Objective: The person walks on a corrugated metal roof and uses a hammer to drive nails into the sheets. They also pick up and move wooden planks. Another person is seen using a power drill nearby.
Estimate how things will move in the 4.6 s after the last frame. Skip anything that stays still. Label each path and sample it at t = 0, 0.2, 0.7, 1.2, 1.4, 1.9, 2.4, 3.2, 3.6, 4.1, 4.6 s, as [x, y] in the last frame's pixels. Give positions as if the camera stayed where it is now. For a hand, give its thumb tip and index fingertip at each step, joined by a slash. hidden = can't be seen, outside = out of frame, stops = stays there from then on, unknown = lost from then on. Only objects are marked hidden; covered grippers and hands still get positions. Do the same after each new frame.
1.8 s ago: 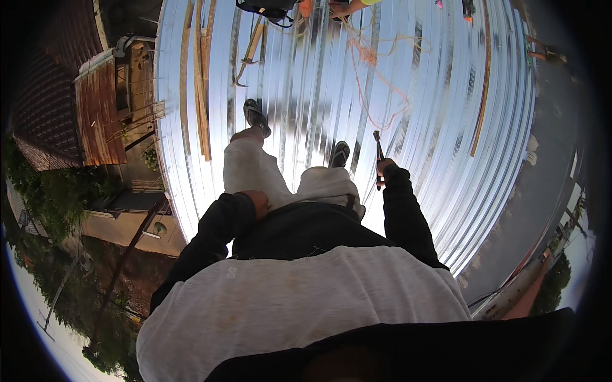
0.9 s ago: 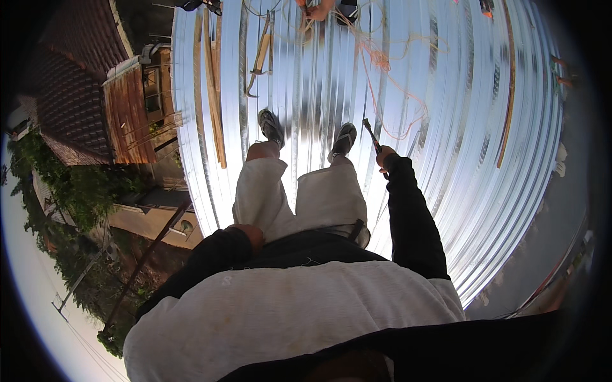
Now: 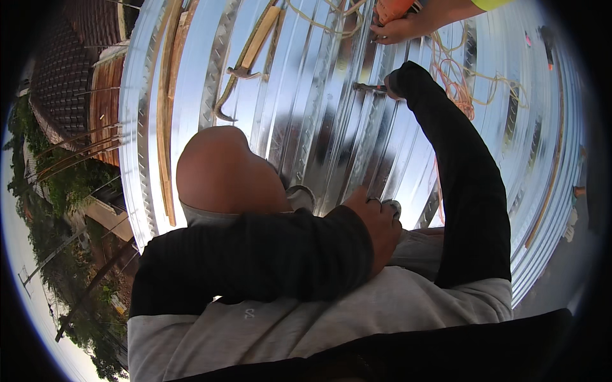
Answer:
left hand: [379, 245]/[386, 226] [381, 240]/[386, 224] [372, 235]/[381, 216] [370, 220]/[378, 203] [366, 228]/[376, 210] [374, 222]/[381, 202] [379, 217]/[389, 197] [383, 216]/[392, 199] [383, 215]/[396, 200] stops
right hand: [399, 95]/[401, 93] [398, 111]/[397, 107] [384, 107]/[387, 102] [391, 113]/[398, 110] [390, 114]/[399, 110] [389, 114]/[395, 109] [387, 115]/[395, 107] [387, 113]/[395, 105] [388, 114]/[394, 104] stops

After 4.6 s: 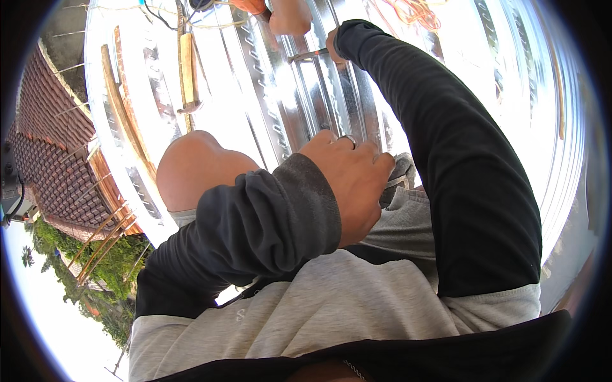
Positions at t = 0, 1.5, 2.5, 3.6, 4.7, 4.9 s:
left hand: [360, 194]/[370, 165] [361, 198]/[375, 170] [368, 202]/[375, 176] stops

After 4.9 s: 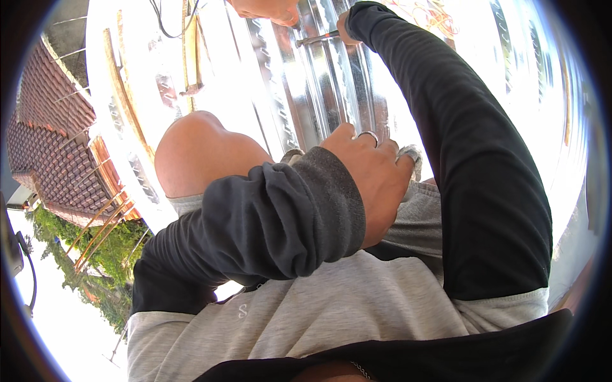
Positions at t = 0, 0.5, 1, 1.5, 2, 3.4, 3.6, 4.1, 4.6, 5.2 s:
metal pincers: [319, 38] [324, 39] [321, 42] [338, 82] [370, 61] [356, 23] [360, 22] [476, 169] outside [579, 236]
left hand: [380, 193]/[388, 163] [376, 192]/[384, 163] [373, 185]/[384, 155] [354, 179]/[365, 147] [366, 168]/[376, 136] [378, 143]/[372, 111] [365, 148]/[359, 115] [321, 275]/[329, 262] unknown
right hand: [350, 38]/[356, 35] [353, 41]/[358, 36] [346, 47]/[349, 40] [376, 72]/[377, 75] [403, 72]/[403, 73] [386, 44]/[384, 38] [380, 41]/[382, 41] [462, 195]/[454, 197] outside outside

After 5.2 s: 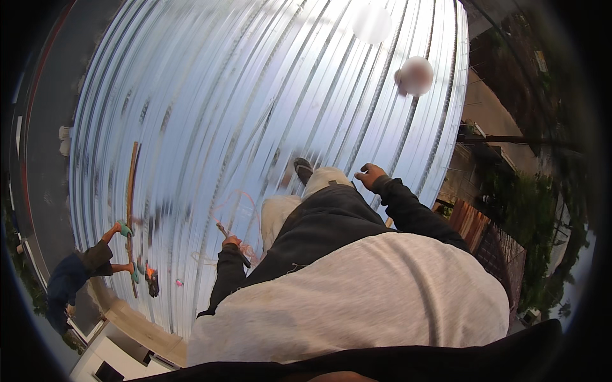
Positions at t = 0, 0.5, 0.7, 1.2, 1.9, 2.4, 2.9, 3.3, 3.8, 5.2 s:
metal pincers: [230, 242] [220, 175] [207, 160] [264, 126] [315, 73] [320, 37] [348, 60] [362, 76] [362, 78] [363, 84]
left hand: [237, 239]/[236, 235] [222, 187]/[224, 183] [212, 167]/[213, 163] [258, 137]/[263, 134] [313, 78]/[311, 80] [321, 43]/[314, 44] [352, 62]/[345, 61] [362, 75]/[361, 73] [361, 77]/[360, 75] [362, 83]/[361, 81]
right hand: [355, 174]/[363, 171] [340, 190]/[344, 193] [341, 198]/[341, 200] [341, 221]/[340, 222] [416, 150]/[413, 153] [401, 126]/[399, 129] [421, 93]/[420, 94] [408, 88]/[411, 88] [416, 86]/[419, 85] [399, 87]/[397, 86]

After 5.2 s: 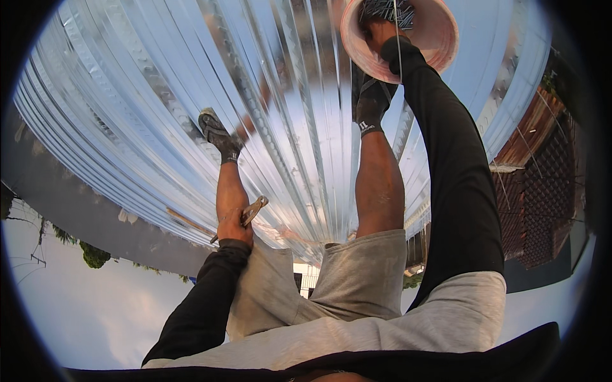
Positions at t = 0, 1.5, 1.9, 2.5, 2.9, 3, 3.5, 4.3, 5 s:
metal pincers: [251, 212] [255, 211] [256, 211] [256, 212] [248, 213] [239, 222] [124, 198] [195, 220] [308, 275]
pink bucket of nails: [400, 33] [400, 33] [400, 33] [395, 33] [409, 39] [424, 74] [389, 372] [195, 289] [198, 281]
left hand: [246, 218]/[243, 212] [251, 217]/[246, 212] [252, 218]/[248, 213] [252, 217]/[249, 211] [245, 219]/[240, 210] [235, 228]/[231, 217] [130, 212]/[129, 202] [190, 222]/[190, 214] [299, 276]/[300, 270]
right hand: [372, 32]/[366, 24] [388, 24]/[380, 24] [377, 17]/[377, 14] [414, 9]/[401, 16] [380, 44]/[386, 59] [415, 66]/[421, 91] [390, 343]/[369, 340] [199, 278]/[192, 277] [193, 272]/[190, 267]

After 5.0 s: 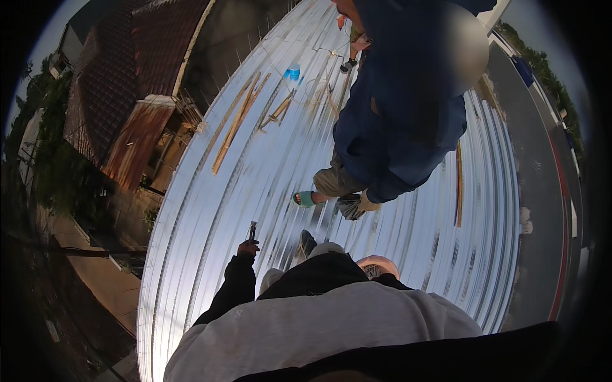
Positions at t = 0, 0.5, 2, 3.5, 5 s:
metal pincers: [252, 233] [251, 305] [249, 316] [286, 149] [328, 97]
pink bucket of nails: [377, 267] [374, 295] [373, 315] [398, 232] [400, 74]
left hand: [255, 245]/[257, 242] [256, 316]/[256, 313] [251, 323]/[253, 323] [276, 154]/[275, 155] [327, 102]/[328, 104]
right hand: [368, 280]/[369, 281] [364, 297]/[366, 296] [365, 315]/[361, 317] [387, 232]/[384, 238] [407, 75]/[410, 76]

